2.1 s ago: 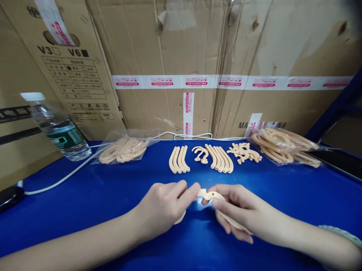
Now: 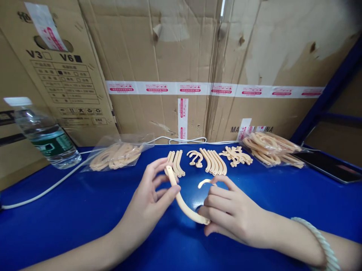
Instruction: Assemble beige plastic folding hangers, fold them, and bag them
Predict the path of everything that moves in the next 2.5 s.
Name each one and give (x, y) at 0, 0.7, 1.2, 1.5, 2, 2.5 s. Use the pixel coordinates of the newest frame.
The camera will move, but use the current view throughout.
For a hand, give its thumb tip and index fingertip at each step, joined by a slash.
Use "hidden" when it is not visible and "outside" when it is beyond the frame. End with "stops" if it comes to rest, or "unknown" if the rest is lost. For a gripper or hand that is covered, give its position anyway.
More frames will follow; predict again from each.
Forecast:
beige plastic hanger arm: (182, 203) (174, 196) (153, 164) (158, 166) (158, 170) (157, 166)
beige plastic hanger hook: (210, 184) (210, 195) (210, 156) (199, 147) (194, 153) (196, 152)
left hand: (177, 184)/(169, 161) (192, 221)/(193, 237) (169, 181)/(170, 187) (162, 174)/(165, 181) (170, 179)/(170, 180) (170, 178)/(169, 181)
right hand: (205, 232)/(202, 216) (197, 248)/(198, 234) (204, 175)/(202, 175) (196, 160)/(193, 161) (195, 160)/(190, 162) (199, 145)/(196, 149)

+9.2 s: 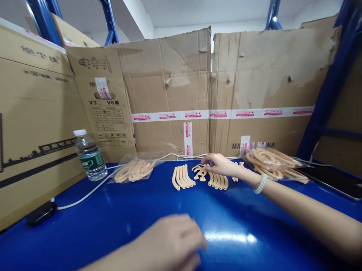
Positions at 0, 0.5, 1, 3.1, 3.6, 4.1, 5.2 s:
beige plastic hanger hook: (199, 167) hidden hidden hidden hidden hidden (199, 150)
left hand: outside (191, 190)/(192, 177) (189, 187)/(191, 176) (175, 185)/(181, 179) (175, 186)/(181, 180) (174, 185)/(180, 178) (175, 182)/(177, 184)
right hand: (203, 168)/(201, 167) (198, 179)/(191, 168) (206, 200)/(207, 176) unknown

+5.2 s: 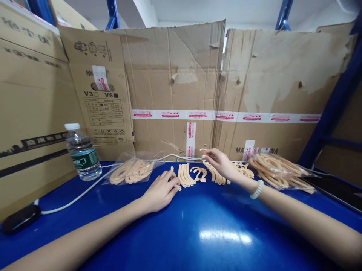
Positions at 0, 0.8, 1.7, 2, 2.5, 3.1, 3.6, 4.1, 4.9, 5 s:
beige plastic hanger arm: (173, 178) (188, 192) (191, 189) (186, 192) (182, 204) (181, 216) (182, 195) (185, 193) (180, 187) (179, 186)
beige plastic hanger hook: (205, 152) (212, 179) (218, 182) (218, 184) (210, 185) (209, 187) (215, 187) (209, 186) (203, 179) (204, 179)
left hand: (177, 186)/(180, 188) (190, 202)/(197, 208) (198, 201)/(187, 186) (199, 206)/(189, 197) (201, 213)/(187, 207) (201, 215)/(187, 217) (198, 204)/(187, 196) (201, 210)/(190, 194) (197, 200)/(187, 192) (197, 199)/(187, 192)
right hand: (204, 156)/(202, 156) (217, 187)/(214, 189) (208, 196)/(208, 196) (208, 200)/(207, 198) (205, 205)/(205, 207) (200, 208)/(205, 207) (202, 204)/(205, 207) (206, 197)/(205, 195) (219, 178)/(214, 179) (221, 175)/(215, 174)

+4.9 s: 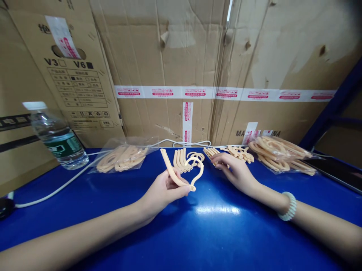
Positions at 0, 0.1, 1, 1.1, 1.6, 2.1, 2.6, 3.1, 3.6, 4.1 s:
beige plastic hanger arm: (173, 175) (173, 174) (171, 177) (171, 177) (178, 185) (176, 186) (173, 183) (175, 182) (171, 178) (182, 182)
beige plastic hanger hook: (200, 166) (201, 165) (206, 170) (207, 171) (199, 178) (188, 186) (187, 188) (191, 180) (189, 168) (205, 161)
beige plastic hanger arm: (214, 158) (216, 158) (222, 163) (221, 171) (213, 178) (211, 177) (214, 178) (217, 181) (220, 182) (224, 180)
left hand: (193, 188)/(182, 180) (193, 188)/(182, 180) (196, 191)/(178, 180) (196, 193)/(178, 181) (196, 207)/(196, 202) (196, 208)/(195, 201) (196, 207)/(192, 198) (195, 205)/(190, 198) (194, 195)/(188, 191) (168, 180)/(165, 175)
right hand: (218, 163)/(212, 165) (220, 161)/(214, 159) (210, 181)/(210, 164) (208, 185)/(207, 172) (203, 195)/(200, 183) (203, 194)/(200, 184) (202, 197)/(200, 190) (201, 202)/(201, 195) (213, 195)/(213, 187) (230, 181)/(230, 179)

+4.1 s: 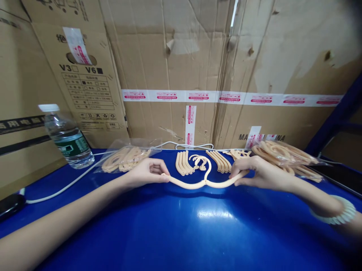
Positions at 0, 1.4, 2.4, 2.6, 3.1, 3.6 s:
beige plastic hanger arm: (226, 184) (221, 181) (222, 181) (221, 178) stops
left hand: (170, 182)/(167, 177) (174, 183)/(172, 183) (172, 179)/(173, 182) (172, 179)/(172, 181) (171, 178)/(170, 179) (164, 180)/(167, 179)
right hand: (233, 185)/(233, 183) (230, 186)/(231, 187) (237, 178)/(233, 180) (236, 176)/(235, 179) (235, 174)/(234, 174) (246, 179)/(249, 184)

